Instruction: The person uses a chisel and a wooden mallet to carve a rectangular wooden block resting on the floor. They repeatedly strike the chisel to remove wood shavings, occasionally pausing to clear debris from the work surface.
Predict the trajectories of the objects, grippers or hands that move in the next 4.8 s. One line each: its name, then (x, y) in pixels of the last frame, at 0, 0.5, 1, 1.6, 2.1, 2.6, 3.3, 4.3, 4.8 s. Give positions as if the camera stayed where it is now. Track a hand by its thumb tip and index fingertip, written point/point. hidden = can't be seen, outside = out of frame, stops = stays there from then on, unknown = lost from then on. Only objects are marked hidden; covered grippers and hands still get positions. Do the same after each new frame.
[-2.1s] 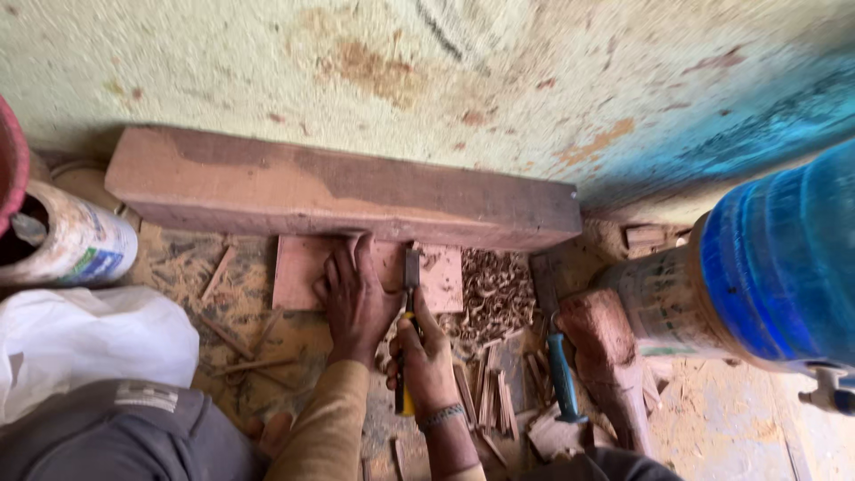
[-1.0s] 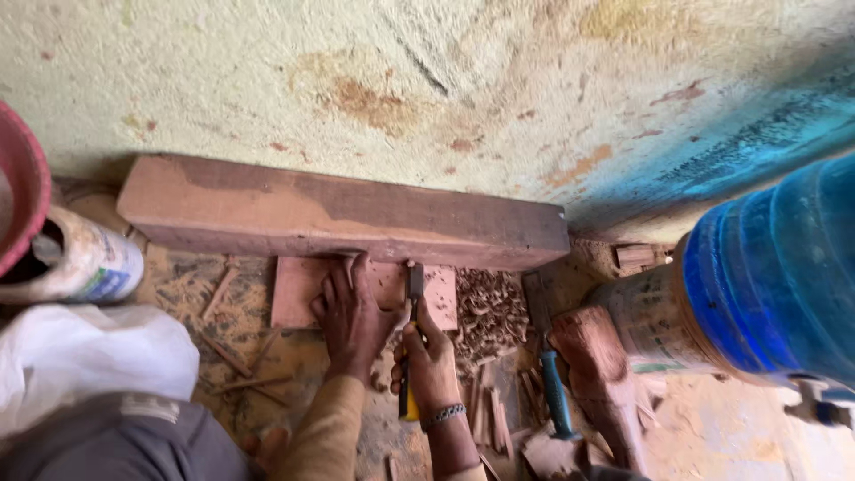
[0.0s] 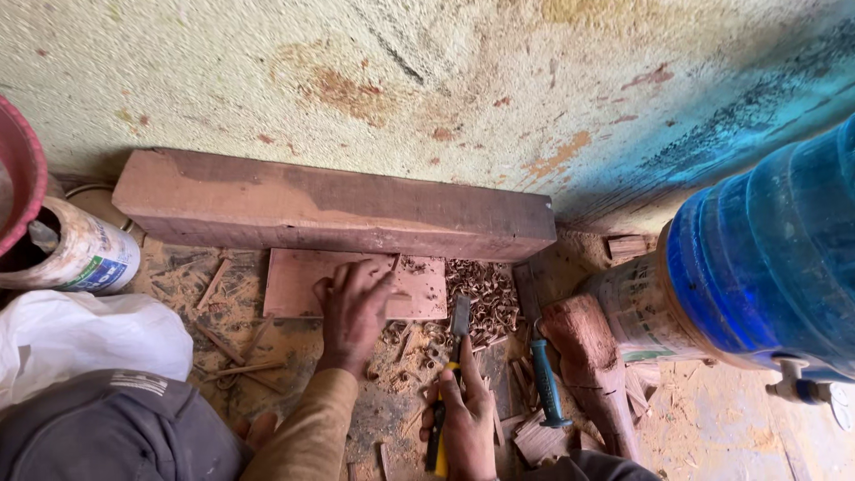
chisel with yellow and black handle: (449, 381) (436, 373) (399, 382) (391, 369) (391, 378) (392, 357) (392, 350) (414, 351) (401, 337)
left hand: (384, 297)/(391, 277) (399, 309)/(389, 262) (392, 306)/(370, 250) (391, 301)/(366, 248) (380, 297)/(362, 243) (380, 297)/(366, 247) (394, 295)/(362, 243) (406, 302)/(367, 246) (404, 291)/(367, 244)
right hand: (446, 371)/(466, 338) (430, 369)/(452, 334) (392, 375)/(409, 343) (388, 361)/(402, 332) (387, 357)/(403, 327) (388, 357)/(406, 330) (389, 342)/(406, 312) (414, 339)/(422, 311) (398, 321)/(412, 298)

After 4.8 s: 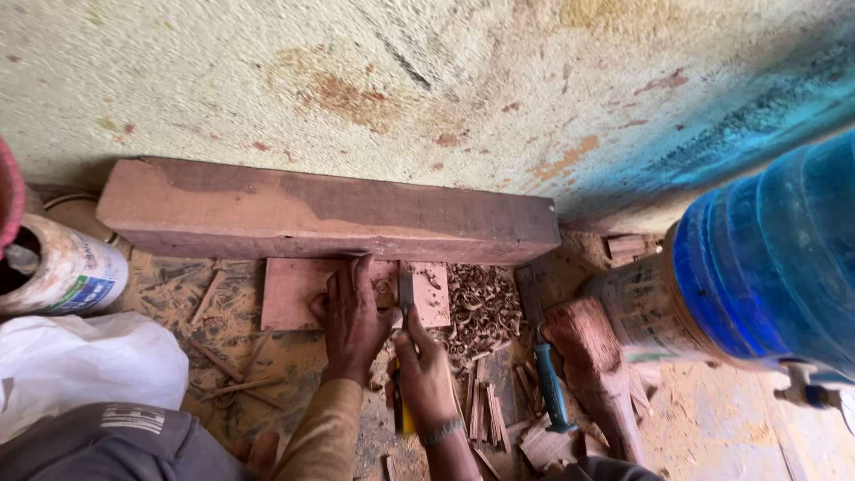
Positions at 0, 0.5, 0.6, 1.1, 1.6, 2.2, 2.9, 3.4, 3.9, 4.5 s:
chisel with yellow and black handle: (405, 353) (401, 350) (401, 347) (401, 338) (453, 383) (448, 383) (411, 397) (403, 393) (406, 387) (406, 345)
left hand: (406, 304)/(366, 256) (398, 312)/(364, 255) (397, 311)/(364, 253) (399, 310)/(363, 253) (393, 304)/(390, 273) (394, 317)/(400, 294) (400, 319)/(376, 265) (407, 312)/(371, 260) stops
right hand: (401, 337)/(414, 311) (400, 336)/(406, 308) (397, 330)/(409, 303) (397, 322)/(401, 303) (445, 380)/(471, 332) (441, 379)/(464, 342) (410, 405)/(422, 367) (400, 387)/(413, 355) (404, 372)/(410, 339) (406, 335)/(407, 308)

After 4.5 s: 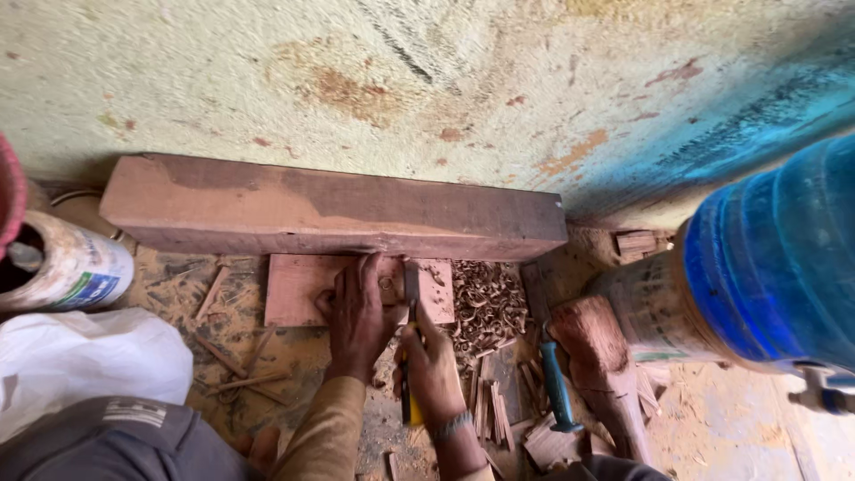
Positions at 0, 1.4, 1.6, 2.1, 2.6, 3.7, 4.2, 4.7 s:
chisel with yellow and black handle: (412, 343) (408, 357) (406, 356) (418, 335) (412, 342) (449, 382) (434, 383) (415, 364)
left hand: (416, 307)/(378, 254) (408, 310)/(377, 257) (406, 314)/(374, 255) (414, 312)/(373, 252) (402, 309)/(380, 257) (404, 315)/(404, 283) (412, 314)/(390, 285) (406, 314)/(379, 270)
right hand: (411, 333)/(413, 306) (402, 341)/(422, 312) (400, 338)/(421, 308) (414, 322)/(428, 295) (405, 317)/(407, 301) (446, 365)/(462, 334) (429, 370)/(447, 334) (410, 348)/(426, 312)

